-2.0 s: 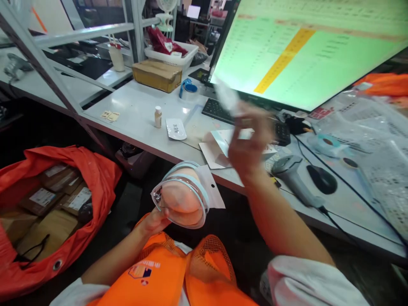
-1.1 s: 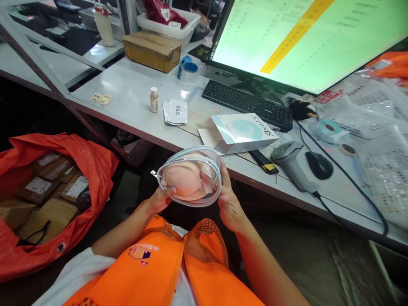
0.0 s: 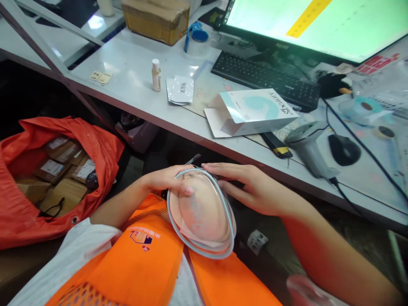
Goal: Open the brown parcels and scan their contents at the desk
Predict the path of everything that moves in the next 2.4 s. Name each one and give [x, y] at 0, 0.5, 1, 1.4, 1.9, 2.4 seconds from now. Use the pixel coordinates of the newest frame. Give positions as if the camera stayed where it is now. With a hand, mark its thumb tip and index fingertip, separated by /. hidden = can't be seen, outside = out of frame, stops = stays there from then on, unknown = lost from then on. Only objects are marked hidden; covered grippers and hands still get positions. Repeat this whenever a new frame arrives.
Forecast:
clear zip pouch with beige pads: [201, 212] [191, 175] [182, 154] [172, 116] [196, 107] [190, 111]
left hand: [195, 192]/[203, 179] [176, 155]/[182, 155] [172, 160]/[185, 158] [167, 124]/[166, 125] [193, 108]/[176, 114] [183, 105]/[172, 114]
right hand: [218, 182]/[202, 173] [225, 187]/[221, 192] [183, 178]/[179, 180] [261, 139]/[258, 129] [245, 128]/[250, 110] [248, 137]/[254, 118]

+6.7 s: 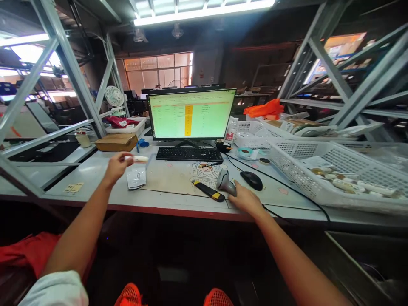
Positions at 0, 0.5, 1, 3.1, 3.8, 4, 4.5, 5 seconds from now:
small bottle with white cap: [138, 159] [175, 171] [187, 199] [169, 168] stops
white foil sachet: [137, 176] [137, 176] [137, 176] [172, 186] [148, 177] [140, 178] [143, 183] [143, 183]
gray barcode scanner: [226, 184] [222, 177] [222, 181] [202, 199] [221, 178] [225, 181] [230, 184] [230, 184]
left hand: [134, 159]/[132, 157] [174, 174]/[173, 175] [179, 216]/[183, 227] [174, 192]/[178, 189] [145, 181]/[149, 180] [134, 180]/[136, 182] [135, 185]/[137, 182] [133, 184]/[133, 182]
right hand: [231, 192]/[236, 179] [221, 188]/[218, 183] [224, 193]/[216, 190] [203, 210]/[203, 202] [224, 184]/[227, 173] [230, 182]/[233, 173] [248, 180]/[248, 172] [247, 180]/[247, 173]

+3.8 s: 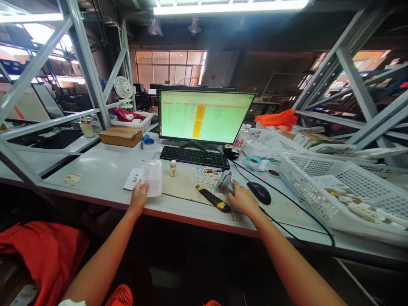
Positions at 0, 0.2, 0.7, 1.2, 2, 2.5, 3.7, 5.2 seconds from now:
white foil sachet: [152, 177] [143, 176] [146, 182] [146, 182] [147, 182] [147, 182] [147, 182] [138, 178]
gray barcode scanner: [227, 185] [231, 189] [235, 194] stops
black computer mouse: [259, 193] [259, 193] [257, 190] [256, 190] [255, 190] [255, 190] [253, 191] [251, 189]
left hand: [148, 181]/[151, 179] [136, 177]/[137, 180] [136, 182]/[138, 179] [134, 181]/[134, 178] [138, 181]/[133, 178] [139, 181]/[133, 178] [226, 172]/[222, 162] [145, 169]/[137, 164]
right hand: [230, 193]/[233, 181] [236, 191]/[240, 182] [255, 191]/[255, 182] [254, 191]/[253, 183] [254, 192]/[252, 183] [254, 192]/[252, 183] [254, 193]/[252, 185] [250, 190]/[250, 182]

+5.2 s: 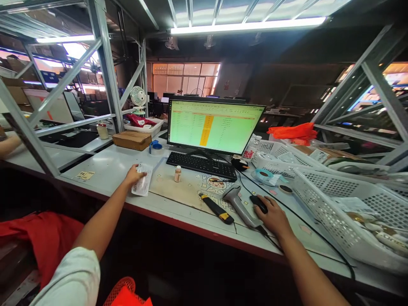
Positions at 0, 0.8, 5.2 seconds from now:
white foil sachet: [143, 179] [358, 160] hidden
white foil sachet: [140, 177] [351, 164] hidden
left hand: [151, 172]/[144, 167] [179, 175]/[169, 166] outside
right hand: [257, 204]/[258, 196] [324, 162]/[308, 172] unknown

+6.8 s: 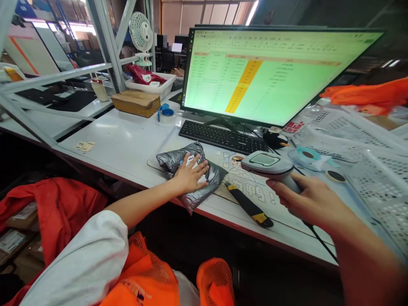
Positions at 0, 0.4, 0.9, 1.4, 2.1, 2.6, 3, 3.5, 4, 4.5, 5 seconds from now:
gray barcode scanner: [271, 167] [288, 167] [272, 160] [259, 164] [292, 196] stops
black computer mouse: [313, 198] [313, 198] [313, 198] [313, 198] [313, 198] [313, 198] [309, 196] [304, 192] [305, 192] [311, 200] [311, 200]
gray plastic mailer bag: [191, 174] [190, 186] [185, 165] [182, 166] [178, 160] [177, 158] [174, 155] [166, 160] stops
left hand: [208, 183]/[209, 167] [220, 194]/[219, 186] [220, 191]/[215, 175] [216, 193]/[216, 175] [169, 176]/[178, 155] [166, 176]/[176, 153] [166, 171]/[170, 150] [152, 154]/[156, 156] [151, 153]/[155, 154] unknown
right hand: [267, 180]/[276, 187] [285, 187]/[294, 196] [272, 184]/[286, 191] [257, 176]/[261, 177] [251, 152]/[251, 145] [240, 151]/[245, 146] [256, 149]/[257, 144] [295, 189]/[298, 181] [296, 189]/[299, 185] [313, 252]/[283, 237] [312, 272]/[300, 255]

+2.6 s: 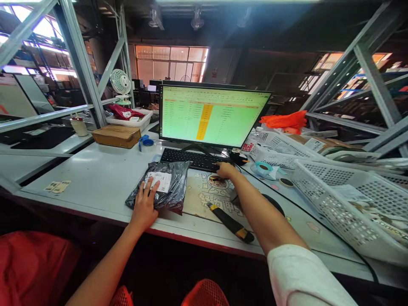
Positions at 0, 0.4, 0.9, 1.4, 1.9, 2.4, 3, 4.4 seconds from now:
black computer mouse: [275, 206] [272, 204] [267, 202] [267, 202] [271, 208] stops
gray plastic mailer bag: [160, 186] [157, 183] [149, 189] [149, 190] [150, 188] [151, 187] [174, 205] [168, 215]
black and yellow utility knife: [231, 224] [231, 224] [231, 224] [231, 224] [231, 224] [231, 224] [217, 210] [230, 223]
left hand: [150, 206]/[159, 181] [150, 201]/[152, 180] [135, 184]/[139, 186] [134, 184]/[138, 184] unknown
right hand: [213, 172]/[216, 167] [225, 170]/[224, 165] [260, 200]/[261, 192] [261, 201]/[263, 196] [259, 253]/[239, 245] [275, 275]/[264, 262] [221, 216]/[219, 205] [186, 212]/[184, 203]

